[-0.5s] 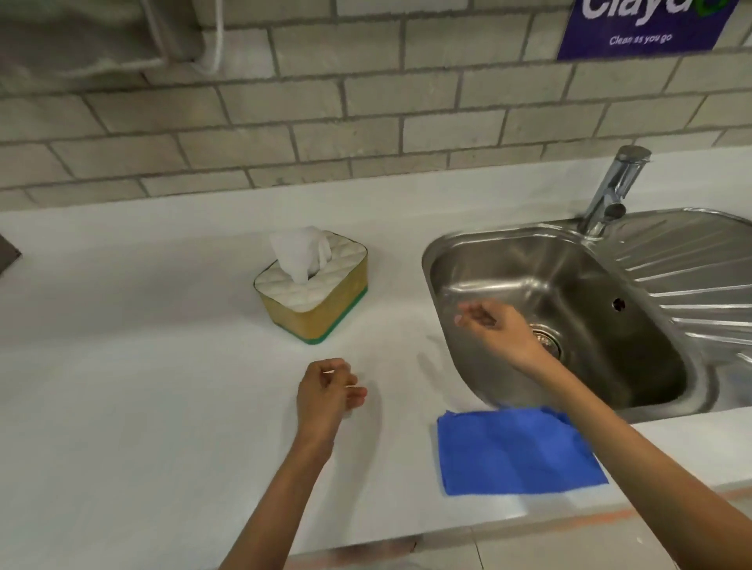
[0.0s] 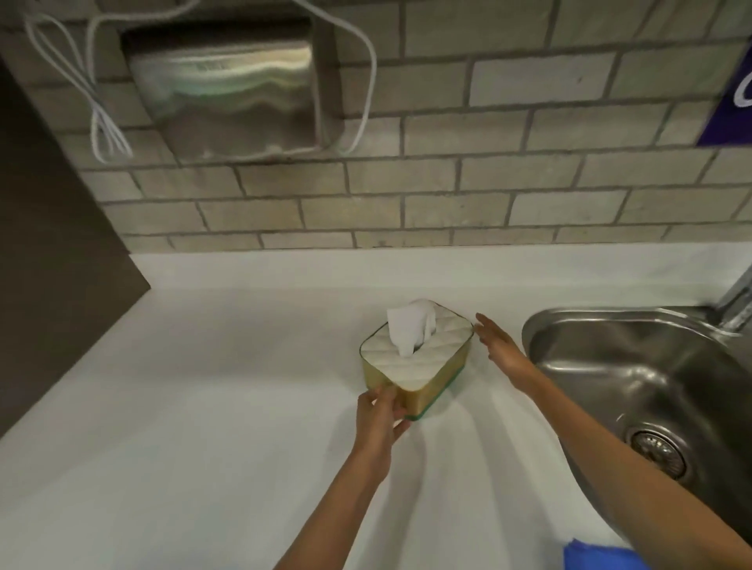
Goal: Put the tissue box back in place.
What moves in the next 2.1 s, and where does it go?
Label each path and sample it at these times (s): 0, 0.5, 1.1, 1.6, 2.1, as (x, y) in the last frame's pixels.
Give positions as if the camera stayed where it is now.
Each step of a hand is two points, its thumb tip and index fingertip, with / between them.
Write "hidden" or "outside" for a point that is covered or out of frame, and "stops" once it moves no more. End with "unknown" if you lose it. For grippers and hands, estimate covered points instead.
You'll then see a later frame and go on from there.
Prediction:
yellow tissue box with quilted white top: (417, 357) (375, 318) (365, 288) stops
left hand: (395, 392)/(394, 392) (325, 318)/(339, 320) (324, 288)/(325, 291) stops
right hand: (474, 324)/(473, 316) (426, 313)/(423, 312) (399, 300)/(405, 294) (396, 295)/(406, 292) (394, 293)/(404, 290)

